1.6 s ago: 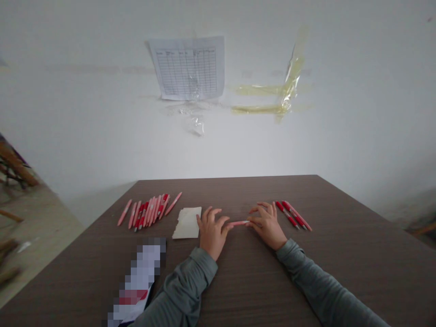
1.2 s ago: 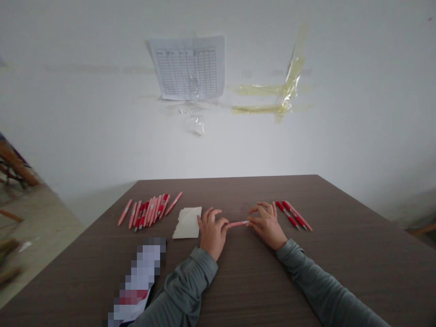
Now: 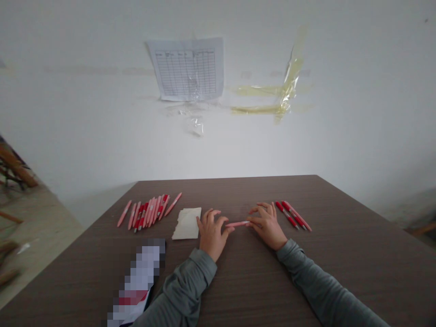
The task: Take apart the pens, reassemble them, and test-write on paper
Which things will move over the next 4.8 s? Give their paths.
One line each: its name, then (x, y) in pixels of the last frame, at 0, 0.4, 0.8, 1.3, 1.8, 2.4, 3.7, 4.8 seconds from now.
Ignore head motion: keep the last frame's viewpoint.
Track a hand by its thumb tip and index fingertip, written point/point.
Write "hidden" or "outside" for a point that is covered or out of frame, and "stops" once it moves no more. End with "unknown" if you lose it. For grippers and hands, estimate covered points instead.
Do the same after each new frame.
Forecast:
pink pen front barrel: (233, 224) (233, 226) (234, 224) (232, 225) (231, 224) (226, 222) (210, 221) hidden
white pen refill: hidden hidden hidden hidden (242, 222) (236, 219) (214, 213) (215, 211)
left hand: (230, 227)/(228, 223) (229, 225)/(228, 228) (230, 226)/(228, 223) (228, 225)/(227, 227) (224, 223)/(225, 226) (218, 222)/(220, 225) (208, 225)/(205, 224) (224, 228)/(224, 226)

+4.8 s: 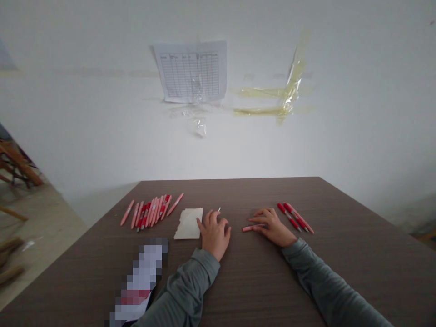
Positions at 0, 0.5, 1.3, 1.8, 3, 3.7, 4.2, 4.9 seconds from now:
left hand: (228, 228)/(228, 227) (231, 231)/(232, 229) (234, 233)/(235, 232) (236, 231)/(236, 230) (234, 232)/(233, 230) (239, 234)/(239, 232) stops

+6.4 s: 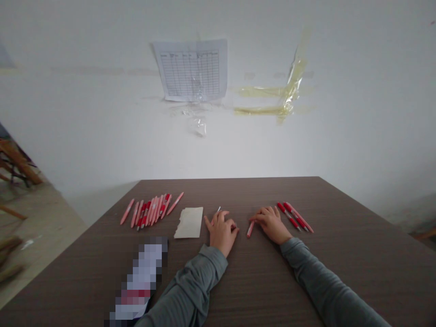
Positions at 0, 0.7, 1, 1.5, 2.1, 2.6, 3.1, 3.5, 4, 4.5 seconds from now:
pink pen front barrel: (214, 219) (214, 219) (214, 219) (214, 219) (214, 219) (216, 219) (226, 219) (230, 223) (228, 221) (224, 218)
white pen refill: (219, 210) (219, 210) (219, 210) (219, 210) (219, 210) (220, 212) (234, 211) (241, 221) (240, 219) (246, 216)
left hand: (237, 231)/(235, 229) (234, 229)/(233, 227) (224, 225)/(224, 223) (222, 227)/(223, 222) (216, 225)/(216, 220) (214, 224)/(213, 223) (222, 223)/(221, 224) (227, 225)/(227, 225) (223, 223)/(224, 221) (218, 219)/(219, 218)
right hand: (257, 219)/(249, 220) (251, 228)/(247, 224) (248, 227)/(244, 223) (247, 225)/(241, 217) (256, 220)/(251, 214) (256, 220)/(251, 214) (255, 218)/(250, 211) (253, 220)/(248, 213) (256, 217)/(252, 217) (259, 215)/(256, 215)

